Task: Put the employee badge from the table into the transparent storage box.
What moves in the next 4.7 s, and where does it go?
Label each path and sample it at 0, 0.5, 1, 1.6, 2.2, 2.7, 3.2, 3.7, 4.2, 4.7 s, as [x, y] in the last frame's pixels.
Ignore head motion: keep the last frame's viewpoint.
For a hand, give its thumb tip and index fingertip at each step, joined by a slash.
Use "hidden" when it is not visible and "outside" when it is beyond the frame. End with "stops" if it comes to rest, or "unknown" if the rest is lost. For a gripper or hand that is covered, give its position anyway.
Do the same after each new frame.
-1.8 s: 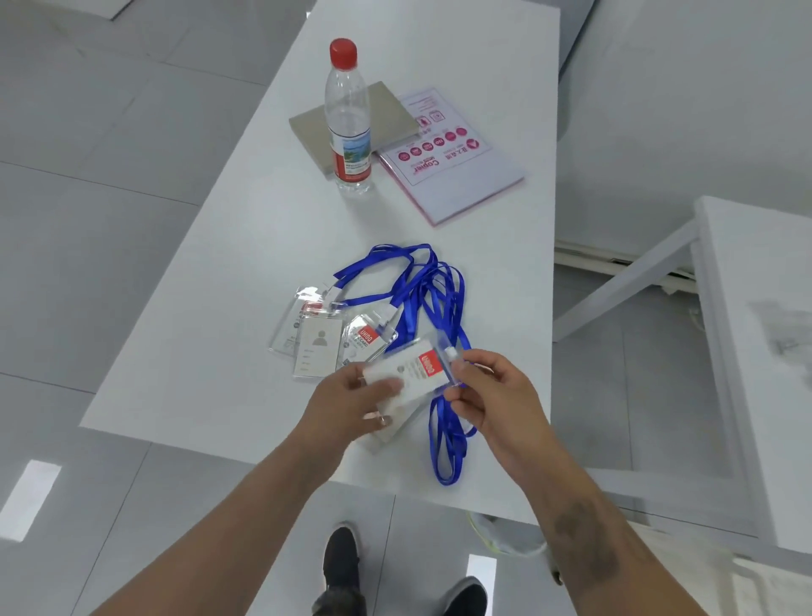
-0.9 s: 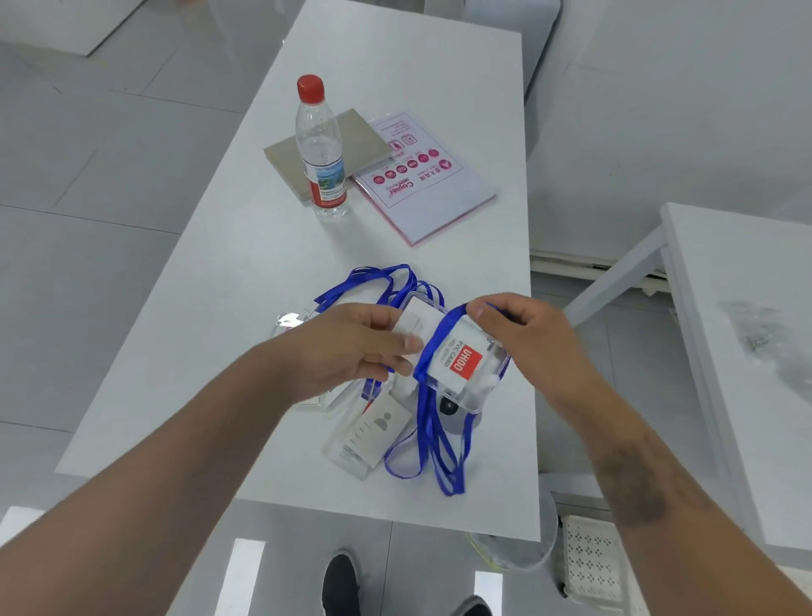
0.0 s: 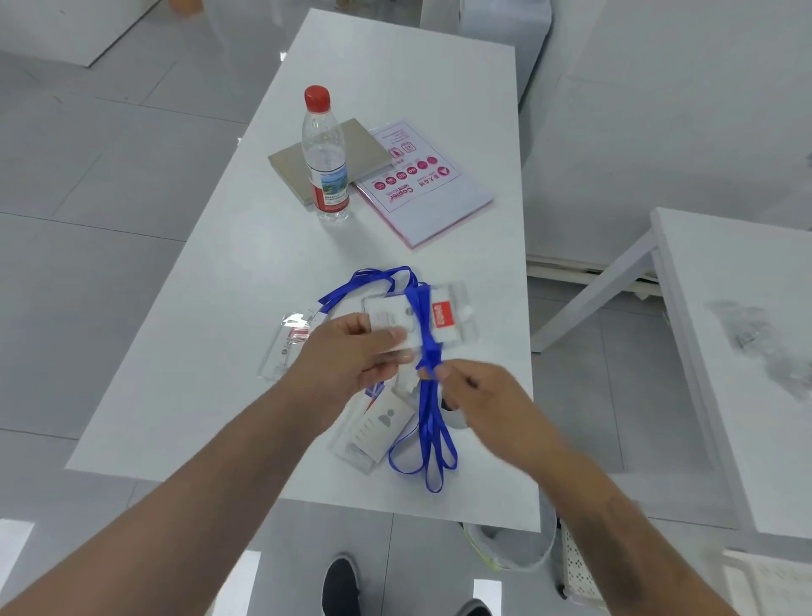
red-logo badge with blue lanyard: [419, 318] [502, 412] [798, 519] outside outside outside outside outside outside outside
left hand: [406, 337]/[402, 331] [477, 411]/[477, 403] [788, 535]/[770, 519] outside outside outside outside outside outside outside
right hand: [440, 368]/[425, 400] [509, 402]/[530, 395] outside outside outside outside outside outside outside outside

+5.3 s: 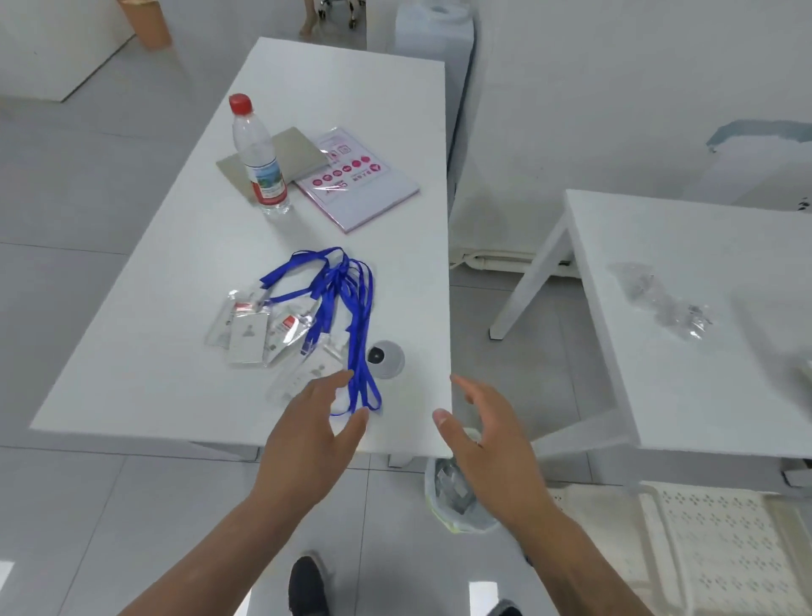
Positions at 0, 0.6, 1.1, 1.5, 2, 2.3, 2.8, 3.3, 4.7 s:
portrait-icon badge with blue lanyard: [308, 375] [309, 369] [287, 309] [300, 279] [306, 307] [291, 274] [303, 303] [356, 381] outside
left hand: [363, 407]/[351, 371] [305, 382]/[286, 358] [271, 304]/[281, 300] [288, 281]/[297, 277] [290, 299]/[297, 299] [283, 276]/[288, 275] [282, 305]/[299, 299] [341, 372]/[344, 369] [794, 390]/[794, 387]
right hand: [441, 411]/[450, 375] [337, 380]/[341, 355] [329, 322]/[319, 281] [305, 306]/[297, 320] [330, 258]/[333, 264] [295, 310]/[309, 338] [333, 324]/[317, 333] [351, 373]/[373, 366] outside

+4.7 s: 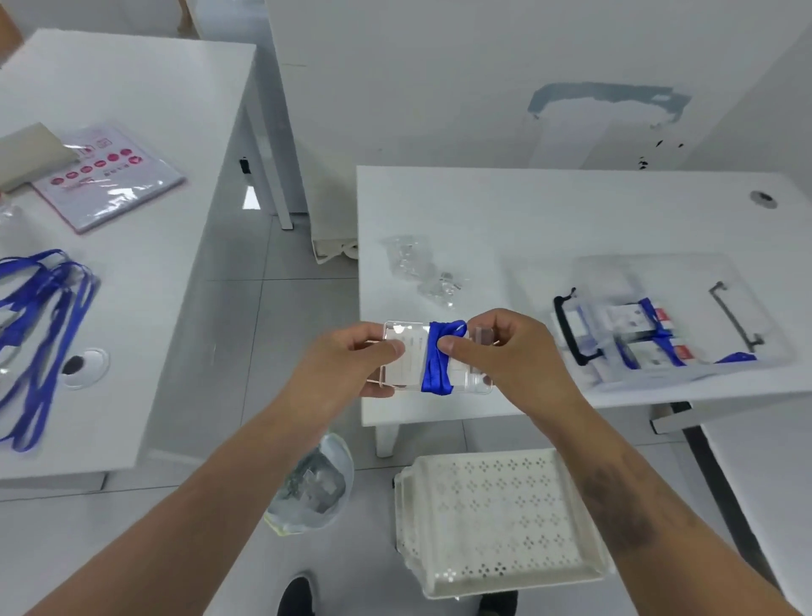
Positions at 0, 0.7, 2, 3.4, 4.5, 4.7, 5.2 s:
portrait-icon badge with blue lanyard: [435, 357] [680, 323] [639, 352] hidden hidden hidden hidden
left hand: [397, 349]/[406, 346] [688, 298]/[657, 291] [665, 279]/[659, 285] [142, 390]/[146, 358] outside outside outside
right hand: [444, 342]/[472, 346] [696, 304]/[705, 300] [646, 339]/[653, 332] [223, 396]/[255, 347] outside outside outside

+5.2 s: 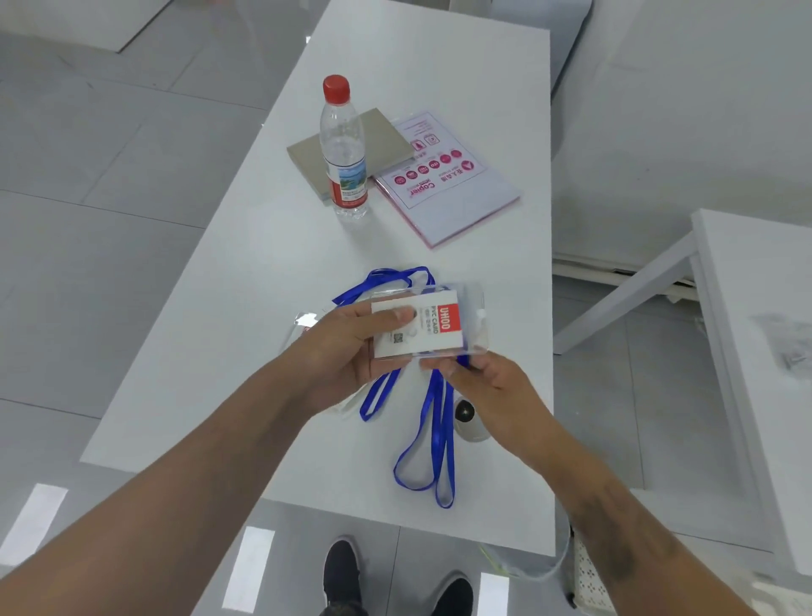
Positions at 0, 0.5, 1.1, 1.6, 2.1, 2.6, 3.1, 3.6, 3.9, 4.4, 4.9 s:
red-logo badge with blue lanyard: [426, 323] [431, 351] [419, 393] [469, 451] outside outside outside outside outside outside outside
left hand: [413, 315]/[428, 303] [420, 328]/[437, 329] [416, 366]/[431, 358] [457, 410]/[479, 406] [811, 576]/outside outside outside outside outside outside outside
right hand: [443, 362]/[425, 352] [461, 301]/[457, 312] [455, 315]/[440, 312] [483, 438]/[492, 434] outside outside outside outside outside outside outside

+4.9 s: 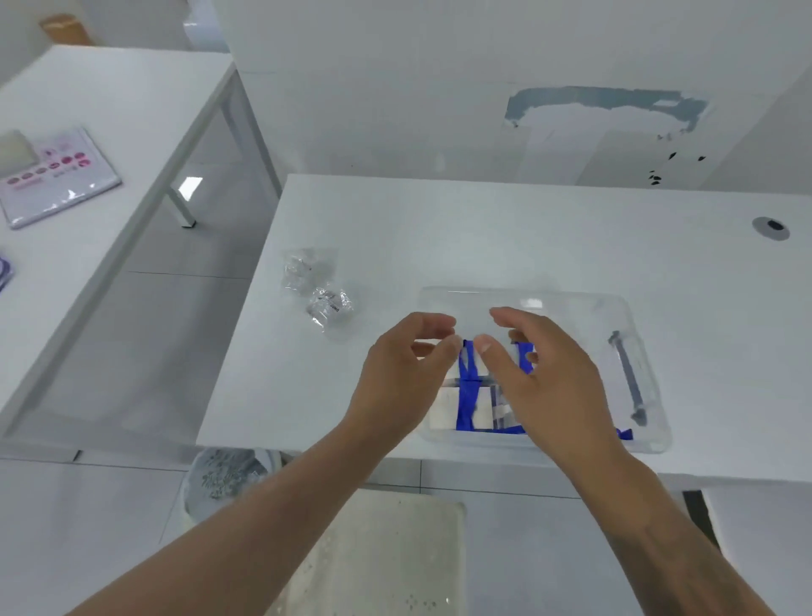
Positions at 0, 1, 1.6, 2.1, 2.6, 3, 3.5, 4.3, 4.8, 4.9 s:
left hand: [453, 333]/[457, 319] outside outside outside outside outside outside outside outside outside
right hand: [485, 336]/[491, 308] [9, 425]/[68, 380] outside outside outside outside outside outside outside outside

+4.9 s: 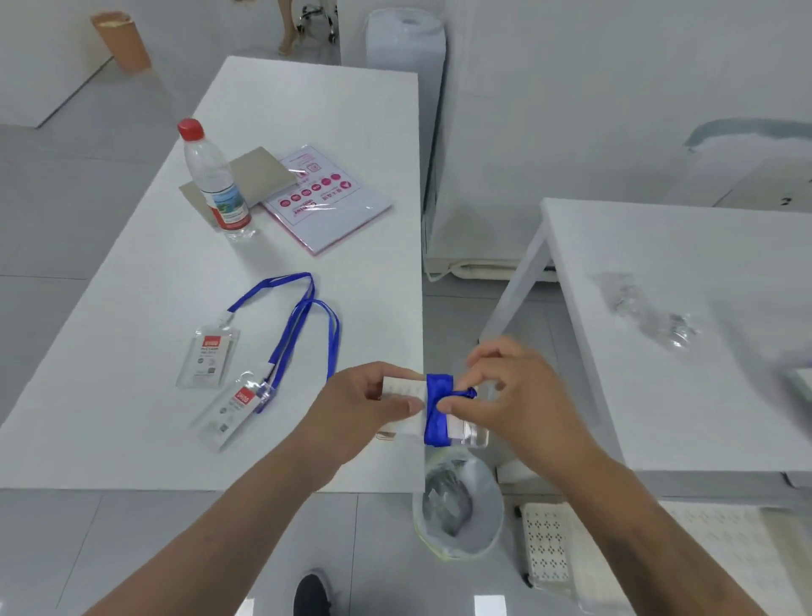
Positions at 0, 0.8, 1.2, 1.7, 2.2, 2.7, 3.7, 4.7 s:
portrait-icon badge with blue lanyard: [433, 409] [766, 478] outside outside outside outside outside hidden
left hand: [414, 404]/[422, 386] [717, 464]/[722, 440] outside outside outside outside outside [563, 452]/[545, 421]
right hand: [437, 405]/[454, 401] [754, 465]/[793, 441] outside outside outside outside outside [661, 460]/[631, 412]

